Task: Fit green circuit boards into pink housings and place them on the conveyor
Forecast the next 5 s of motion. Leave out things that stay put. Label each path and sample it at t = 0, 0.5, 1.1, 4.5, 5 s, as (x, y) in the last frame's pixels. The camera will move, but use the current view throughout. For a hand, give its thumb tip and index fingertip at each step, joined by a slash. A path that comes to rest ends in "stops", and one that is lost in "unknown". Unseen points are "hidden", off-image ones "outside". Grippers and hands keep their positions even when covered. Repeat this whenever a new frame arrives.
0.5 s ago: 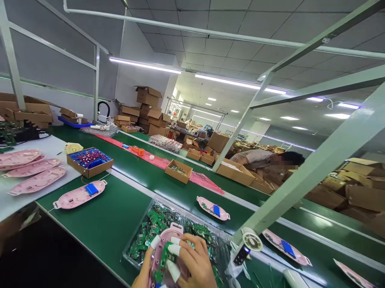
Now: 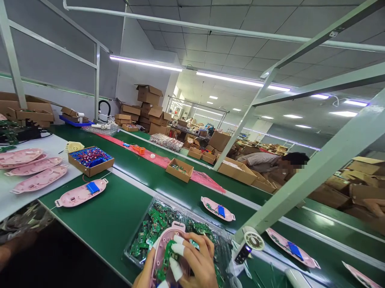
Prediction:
pink housing with blue battery: (167, 258) (169, 259) (171, 264) (164, 203) (202, 194)
green circuit board: (168, 254) (168, 254) (166, 257) (155, 195) (200, 191)
right hand: (180, 255)/(175, 250) (178, 262)/(172, 247) (183, 269)/(176, 249) (170, 211)/(169, 211) (201, 194)/(202, 195)

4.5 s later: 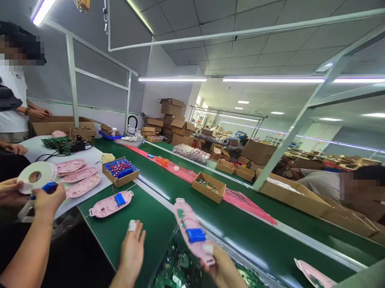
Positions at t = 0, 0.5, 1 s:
pink housing with blue battery: (192, 232) (242, 224) (247, 229)
green circuit board: (182, 219) (238, 219) (236, 220)
right hand: (200, 243)/(198, 241) (239, 222)/(241, 224) (194, 253)/(179, 246)

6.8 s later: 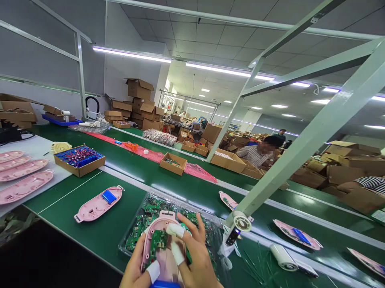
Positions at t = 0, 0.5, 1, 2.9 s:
pink housing with blue battery: (162, 252) (158, 255) (159, 258) (150, 254)
green circuit board: (158, 242) (152, 246) (152, 249) (140, 246)
left hand: (154, 256)/(149, 230) (157, 242)/(157, 230) (154, 244)/(153, 235) (141, 237)/(143, 229)
right hand: (181, 245)/(170, 226) (173, 249)/(162, 244) (170, 261)/(162, 260) unknown

